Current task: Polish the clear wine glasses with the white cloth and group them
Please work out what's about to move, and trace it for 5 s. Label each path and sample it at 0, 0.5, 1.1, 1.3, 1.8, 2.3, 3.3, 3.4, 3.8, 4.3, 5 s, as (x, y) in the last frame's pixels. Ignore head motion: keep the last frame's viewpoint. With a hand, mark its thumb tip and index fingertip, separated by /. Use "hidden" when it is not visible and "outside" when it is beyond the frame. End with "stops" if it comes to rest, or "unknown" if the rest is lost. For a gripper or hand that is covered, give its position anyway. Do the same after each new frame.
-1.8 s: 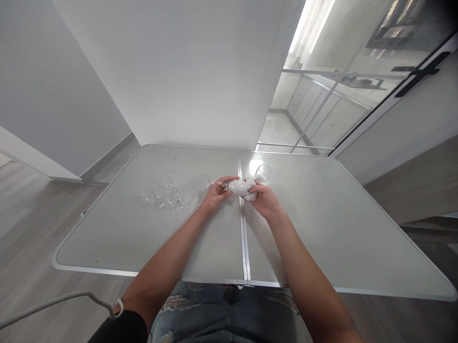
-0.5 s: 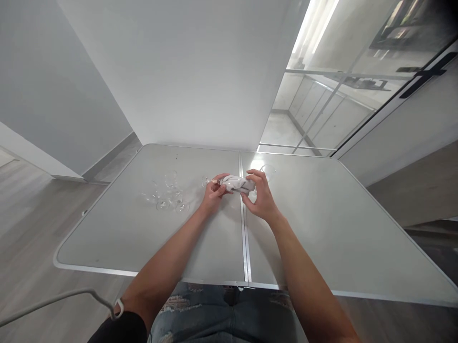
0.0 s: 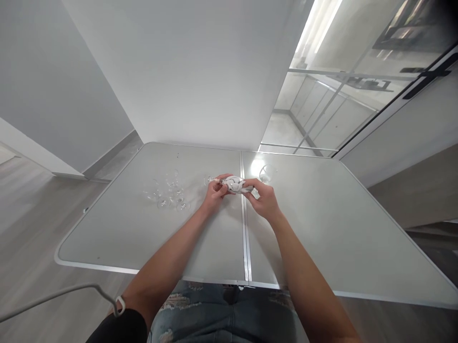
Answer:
white cloth: (240, 186) (242, 186) (242, 184) (240, 183) (246, 184) (252, 192) (242, 186) (243, 188) (245, 187) (241, 186) (237, 190)
left hand: (227, 186)/(231, 176) (228, 185)/(231, 176) (228, 185)/(229, 174) (226, 183)/(228, 173) (229, 184)/(231, 175) (226, 181)/(228, 172) (227, 183)/(229, 175) (222, 179)/(223, 171) (230, 183)/(230, 174) (232, 186)/(232, 181) (232, 187)/(229, 181)
right hand: (245, 192)/(243, 187) (251, 190)/(250, 189) (250, 183)/(257, 187) (248, 185)/(257, 189) (254, 186)/(261, 189) (261, 187)/(267, 188) (241, 191)/(238, 180) (241, 192)/(238, 181) (239, 191)/(245, 179) (238, 194)/(239, 191) (237, 194)/(232, 187)

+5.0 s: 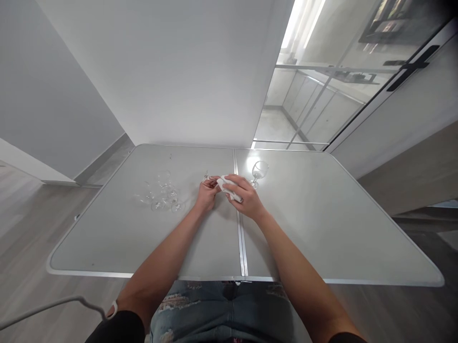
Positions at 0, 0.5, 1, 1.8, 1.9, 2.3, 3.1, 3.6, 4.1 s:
white cloth: (229, 188) (233, 186) (251, 174) (248, 173) (242, 176) (241, 188) (227, 180) (243, 181) (240, 174)
clear wine glass: (219, 181) (223, 180) (232, 178) (236, 184) (233, 182) (234, 187) (228, 185) (235, 187) (229, 176)
left hand: (225, 185)/(222, 180) (219, 182)/(217, 177) (219, 186)/(225, 174) (231, 190)/(231, 191) (229, 188)/(229, 191) (232, 193)/(230, 198) (225, 185)/(223, 191) (231, 192)/(228, 198) (221, 181)/(221, 190)
right hand: (229, 192)/(225, 185) (242, 176)/(235, 176) (239, 180)/(248, 168) (245, 177)/(246, 167) (243, 182)/(239, 170) (238, 189)/(234, 185) (228, 194)/(221, 181) (244, 178)/(242, 182) (247, 177)/(241, 172)

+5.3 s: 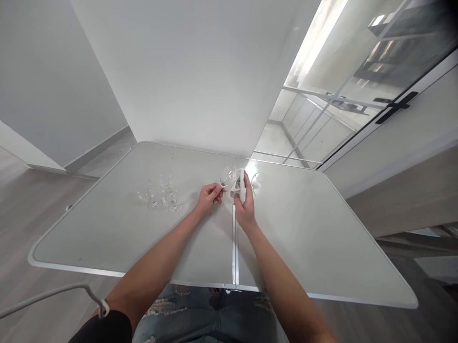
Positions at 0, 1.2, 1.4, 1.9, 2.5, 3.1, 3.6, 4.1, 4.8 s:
white cloth: (239, 186) (236, 191) (230, 193) (233, 193) (228, 200) (226, 201) (227, 195) stops
clear wine glass: (228, 181) (231, 181) (226, 184) (228, 184) (221, 187) stops
left hand: (222, 187)/(224, 193) (224, 187)/(227, 192) (227, 190)/(227, 191) (228, 190)/(227, 196) (222, 187)/(222, 179) (220, 190)/(220, 178) stops
right hand: (235, 194)/(239, 174) (235, 189)/(231, 184) (226, 193)/(224, 183) (226, 193)/(226, 191) (230, 193)/(231, 195) (225, 195)/(222, 196) (223, 198)/(223, 196) stops

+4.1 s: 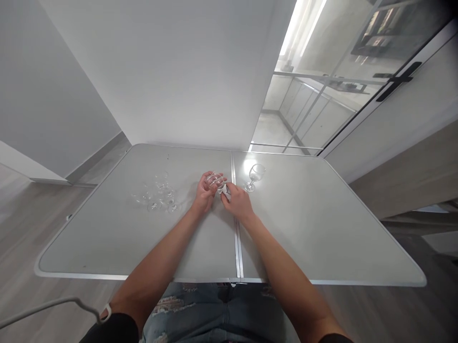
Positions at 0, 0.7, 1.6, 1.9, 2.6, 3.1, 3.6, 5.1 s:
white cloth: (224, 191) (225, 190) (232, 201) (227, 192) (225, 191) (226, 191) (230, 182) (230, 185)
clear wine glass: (216, 181) (217, 182) (218, 184) (218, 182) (217, 181) (216, 180) (214, 179) (208, 188)
left hand: (217, 185)/(214, 174) (218, 186)/(214, 174) (217, 186)/(218, 173) (217, 185)/(216, 173) (217, 185)/(216, 173) (217, 184)/(215, 172) (216, 183)/(210, 172) (223, 186)/(220, 184)
right hand: (222, 194)/(223, 192) (224, 194)/(225, 193) (226, 189)/(225, 196) (221, 193)/(224, 194) (221, 193)/(223, 194) (221, 192)/(223, 193) (230, 185)/(227, 179) (234, 181)/(229, 178)

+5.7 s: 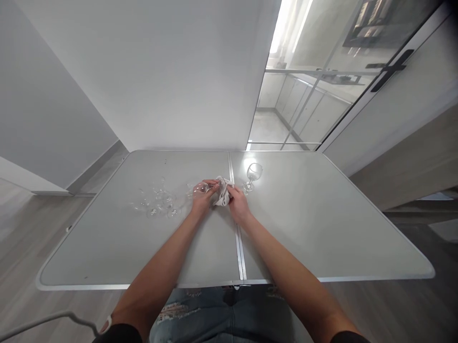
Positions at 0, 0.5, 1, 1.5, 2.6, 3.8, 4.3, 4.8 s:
white cloth: (223, 192) (227, 185) (223, 188) (225, 187) (222, 188) (221, 192) (220, 194) (229, 208)
right hand: (228, 184)/(224, 182) (231, 183)/(226, 180) (229, 184)/(224, 181) (229, 184)/(224, 179) (226, 186)/(220, 180) (224, 189)/(221, 179) (225, 192)/(219, 182) (225, 194)/(231, 204)

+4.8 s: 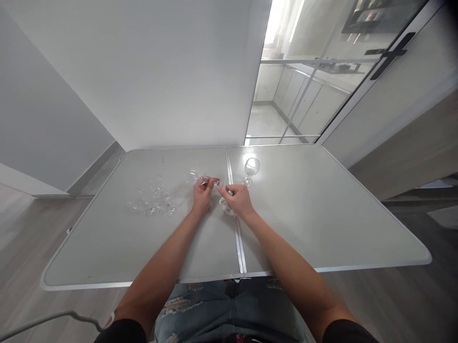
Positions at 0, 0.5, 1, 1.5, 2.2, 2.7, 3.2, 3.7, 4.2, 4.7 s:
white cloth: (227, 204) (229, 198) (278, 184) (271, 192) (267, 193) (267, 193) (272, 206) (261, 209) (227, 205) (227, 191)
clear wine glass: (204, 181) (214, 185) (295, 157) (272, 171) (267, 174) (267, 173) (261, 177) stops
clear wine glass: (164, 206) (164, 206) (164, 206) (164, 206) (164, 206) (164, 206) (164, 206) (164, 206) (166, 207) (211, 188)
left hand: (214, 180)/(214, 182) (227, 191)/(223, 187) (217, 183)/(214, 174) (212, 179)/(214, 178) (210, 178)/(217, 183) (212, 179)/(218, 185) (212, 186)/(211, 191) (180, 221)/(174, 221) (178, 204)/(169, 203) (222, 189)/(220, 184)
right hand: (223, 190)/(229, 201) (222, 191)/(220, 194) (273, 167)/(272, 168) (263, 180)/(264, 181) (259, 182)/(261, 184) (260, 182)/(260, 183) (262, 200)/(266, 198) (244, 198)/(252, 198) (226, 184)/(226, 191) (239, 174)/(233, 178)

